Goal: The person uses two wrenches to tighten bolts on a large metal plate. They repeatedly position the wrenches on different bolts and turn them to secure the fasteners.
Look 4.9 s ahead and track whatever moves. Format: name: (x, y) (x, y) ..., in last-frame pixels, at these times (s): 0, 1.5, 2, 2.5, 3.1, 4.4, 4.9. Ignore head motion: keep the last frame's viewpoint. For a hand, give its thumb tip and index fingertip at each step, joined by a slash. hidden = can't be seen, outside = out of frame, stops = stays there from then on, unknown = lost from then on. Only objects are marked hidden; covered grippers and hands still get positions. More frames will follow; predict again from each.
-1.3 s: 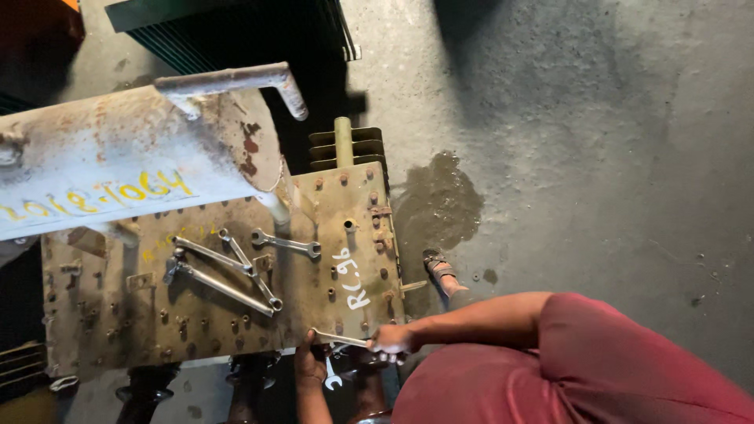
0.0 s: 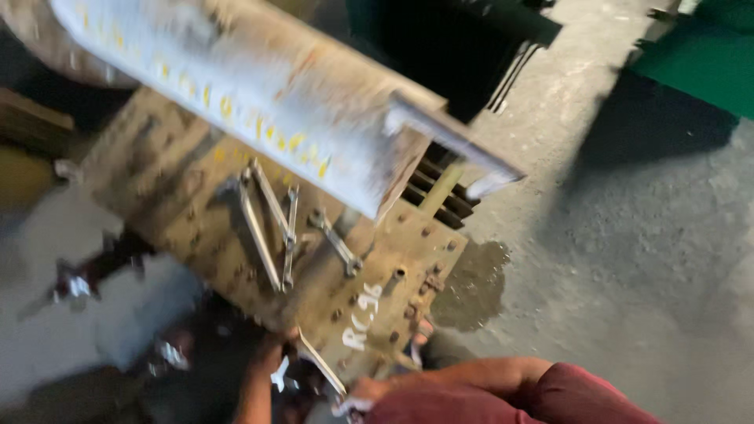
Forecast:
silver double ring wrench: (326, 370) (347, 377) (303, 384) (302, 387) (302, 386) (307, 376) (313, 396)
silver open-end wrench: (284, 366) (300, 365) (295, 367) (295, 371) (291, 373) (306, 377) (296, 375)
left hand: (297, 322)/(294, 311) (310, 321)/(320, 320) (312, 331)/(322, 324) (316, 336)/(313, 334) (311, 340)/(313, 330) (322, 341)/(316, 344) (317, 356)/(314, 346)
right hand: (337, 398)/(339, 398) (353, 389)/(354, 402) (301, 392)/(289, 404) (303, 384)/(293, 412) (298, 384)/(297, 416) (317, 370)/(306, 402) (318, 384)/(308, 420)

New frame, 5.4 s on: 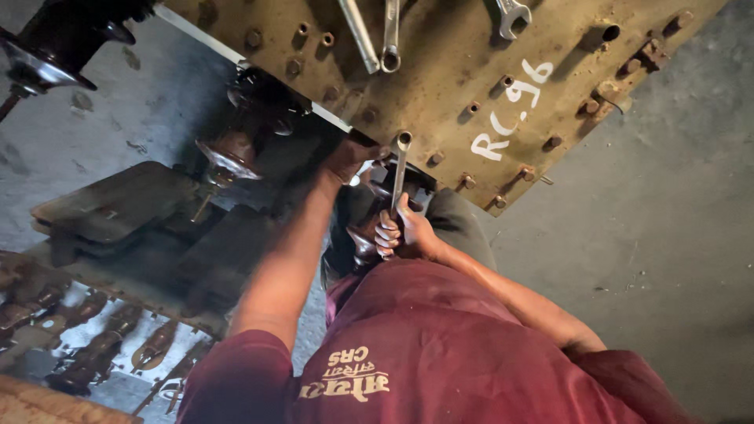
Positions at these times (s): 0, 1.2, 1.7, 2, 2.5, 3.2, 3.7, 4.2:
silver double ring wrench: (397, 198) (380, 198) (392, 184) (418, 180) (438, 179) (382, 172) (430, 169) (457, 162)
silver open-end wrench: (368, 166) (364, 181) (354, 169) (379, 165) (393, 166) (384, 156) (387, 156) (383, 151)
left hand: (382, 148)/(385, 137) (368, 140)/(368, 135) (353, 127)/(359, 125) (389, 126)/(390, 113) (410, 120)/(416, 116) (408, 116)/(420, 118) (408, 107)/(417, 98) (407, 108)/(412, 97)
right hand: (405, 193)/(399, 230) (389, 210)/(386, 241) (404, 201)/(404, 228) (428, 196)/(420, 210) (440, 188)/(431, 203) (385, 167)/(369, 179) (434, 176)/(432, 190) (466, 168)/(464, 185)

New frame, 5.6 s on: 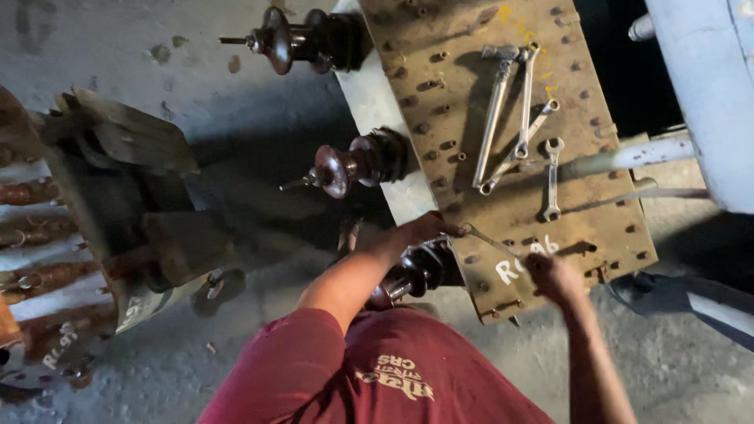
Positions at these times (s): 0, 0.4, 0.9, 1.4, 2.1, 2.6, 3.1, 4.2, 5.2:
silver double ring wrench: (514, 254) (453, 271) (430, 264) (435, 270) (508, 242) (454, 273) (511, 248) (445, 217) (444, 222)
silver open-end wrench: (429, 244) (423, 241) (408, 247) (409, 242) (417, 239) (419, 242) (421, 239) (434, 255) (442, 262)
left hand: (465, 232)/(466, 227) (462, 230)/(460, 228) (457, 224)/(454, 224) (457, 226)/(455, 220) (463, 225)/(465, 220) (464, 222)/(463, 221) (457, 234)/(461, 227) (445, 225)/(450, 222) (451, 224)/(456, 220)
right hand: (522, 262)/(524, 263) (454, 282)/(446, 291) (421, 269)/(414, 273) (432, 274)/(424, 279) (522, 248)/(523, 254) (455, 282)/(448, 290) (519, 254)/(528, 260) (425, 216)/(434, 214) (420, 230)/(430, 225)

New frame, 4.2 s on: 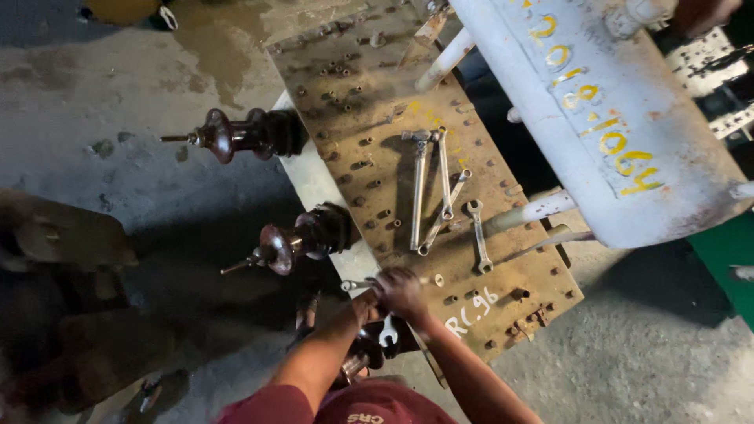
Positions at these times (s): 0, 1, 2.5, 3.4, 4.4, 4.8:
silver double ring wrench: (392, 283) (391, 288) (380, 291) (383, 298) (374, 297) (375, 297)
silver open-end wrench: (389, 323) (398, 329) (379, 333) (377, 340) stops
left hand: (396, 290)/(400, 287) (401, 289)/(405, 284) (355, 310)/(361, 307) (361, 331)/(368, 330) (384, 324)/(391, 324) (383, 327)/(390, 328)
right hand: (373, 284)/(382, 282) (369, 299)/(379, 293) (360, 304)/(367, 296) (363, 313)/(369, 302) (361, 316)/(362, 298) (361, 312)/(365, 298)

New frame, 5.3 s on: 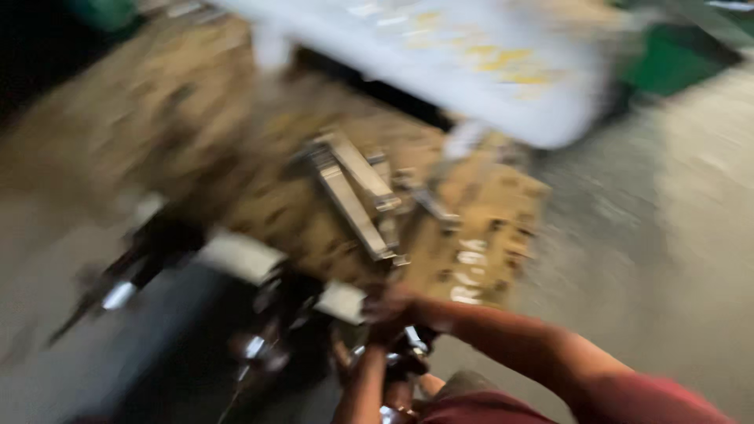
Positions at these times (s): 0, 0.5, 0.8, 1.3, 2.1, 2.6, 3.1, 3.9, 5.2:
silver double ring wrench: (386, 306) (382, 295) (382, 292) (380, 294) (382, 293) (389, 289) (390, 288) (388, 294) (385, 296)
silver open-end wrench: (412, 337) (424, 317) (418, 319) (419, 319) (422, 317) (427, 315) (428, 315) (429, 314) (422, 326)
left hand: (401, 303)/(407, 297) (391, 284)/(395, 276) (386, 284)/(389, 275) (392, 281)/(396, 272) (406, 281)/(411, 275) (410, 277)/(415, 270) (404, 277)/(409, 269) (411, 278)/(416, 270) (404, 285)/(410, 280)
right hand: (375, 334)/(371, 317) (371, 330)/(366, 306) (371, 319)/(367, 305) (365, 324)/(368, 306) (367, 321)/(369, 305) (378, 317)/(370, 309) (373, 309)/(378, 297) (368, 316)/(379, 303) (372, 320)/(374, 307)

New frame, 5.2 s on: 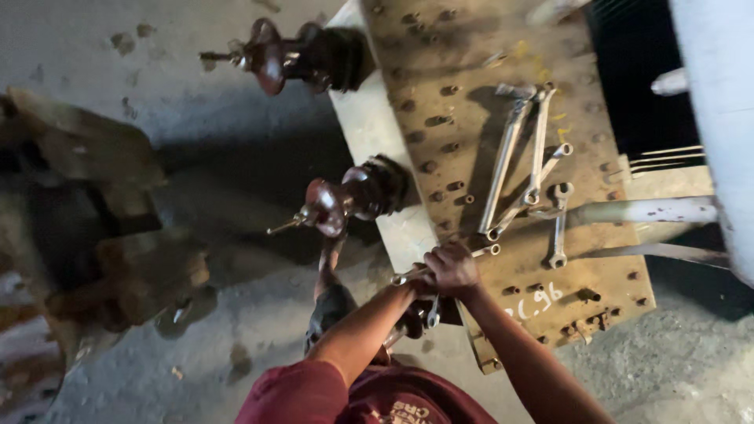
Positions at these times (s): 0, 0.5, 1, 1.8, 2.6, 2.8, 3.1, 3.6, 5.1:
silver double ring wrench: (447, 265) (447, 262) (443, 262) (437, 259) (440, 256) (440, 257) (439, 257) (439, 256) (426, 257)
silver open-end wrench: (435, 307) (434, 307) (433, 307) (424, 304) (431, 300) (426, 300) (432, 301) (432, 304) (415, 303)
right hand: (419, 270)/(431, 264) (421, 272)/(430, 260) (413, 266)/(428, 261) (410, 264)/(426, 261) (414, 264)/(425, 258) (414, 262)/(426, 257) (413, 261)/(426, 257) (413, 260)/(426, 256) (407, 272)/(414, 257)

